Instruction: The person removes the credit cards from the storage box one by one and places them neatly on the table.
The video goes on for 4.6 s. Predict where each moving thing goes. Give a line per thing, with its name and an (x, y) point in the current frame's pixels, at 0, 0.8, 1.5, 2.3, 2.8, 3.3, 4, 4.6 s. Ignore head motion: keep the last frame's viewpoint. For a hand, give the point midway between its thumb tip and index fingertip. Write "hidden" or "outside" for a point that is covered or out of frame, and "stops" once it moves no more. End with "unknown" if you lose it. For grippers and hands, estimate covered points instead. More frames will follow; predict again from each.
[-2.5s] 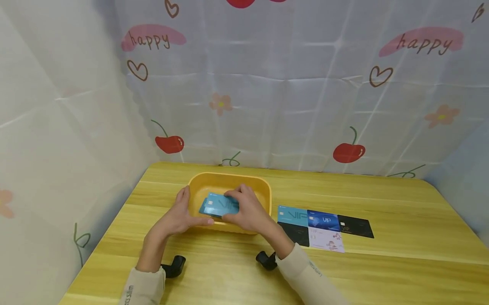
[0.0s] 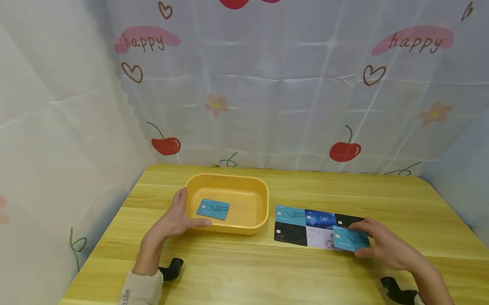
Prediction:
right hand: (351, 242) (358, 246) (360, 243) (358, 239) (359, 239) (358, 237) (352, 234) (363, 238)

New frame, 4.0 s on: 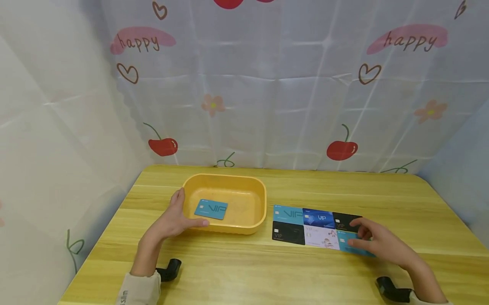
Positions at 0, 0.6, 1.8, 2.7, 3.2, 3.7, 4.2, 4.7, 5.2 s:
right hand: (349, 233) (361, 236) (333, 219) (267, 208) (242, 207) (219, 204) (212, 205) (214, 211) (216, 211)

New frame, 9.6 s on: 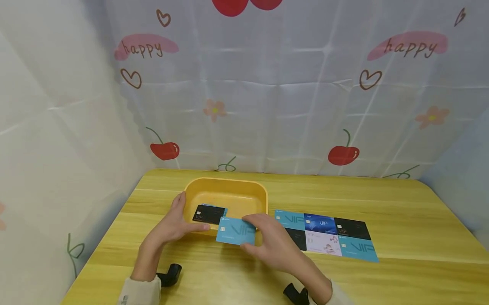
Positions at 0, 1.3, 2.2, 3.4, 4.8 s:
teal VIP card: (236, 232) (292, 260) (294, 265) stops
right hand: (243, 232) (291, 257) (294, 266) (292, 267) (291, 256)

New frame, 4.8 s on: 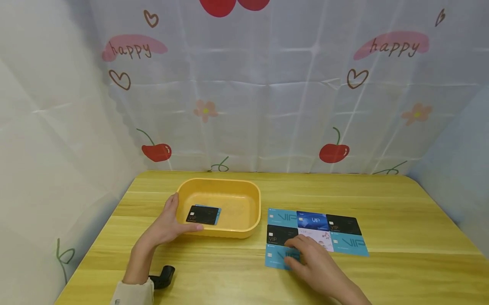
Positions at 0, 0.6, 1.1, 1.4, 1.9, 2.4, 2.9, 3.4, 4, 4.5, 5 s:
right hand: (284, 254) (279, 240) (255, 225) (240, 216) (222, 209) (207, 204) (199, 210) (200, 214) (206, 206) (210, 215) (211, 216)

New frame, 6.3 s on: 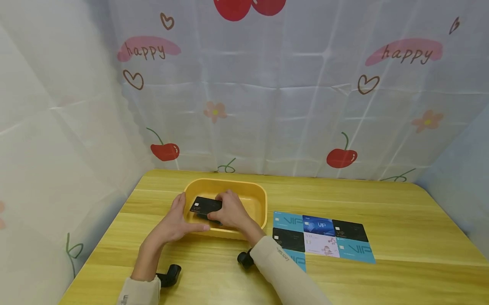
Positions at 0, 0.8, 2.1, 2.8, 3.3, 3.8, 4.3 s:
black VIP card: (206, 206) (207, 204) (270, 234) (299, 245) (316, 253) (323, 266) (326, 269)
right hand: (213, 208) (214, 207) (269, 235) (304, 247) (320, 256) (328, 268) (330, 271)

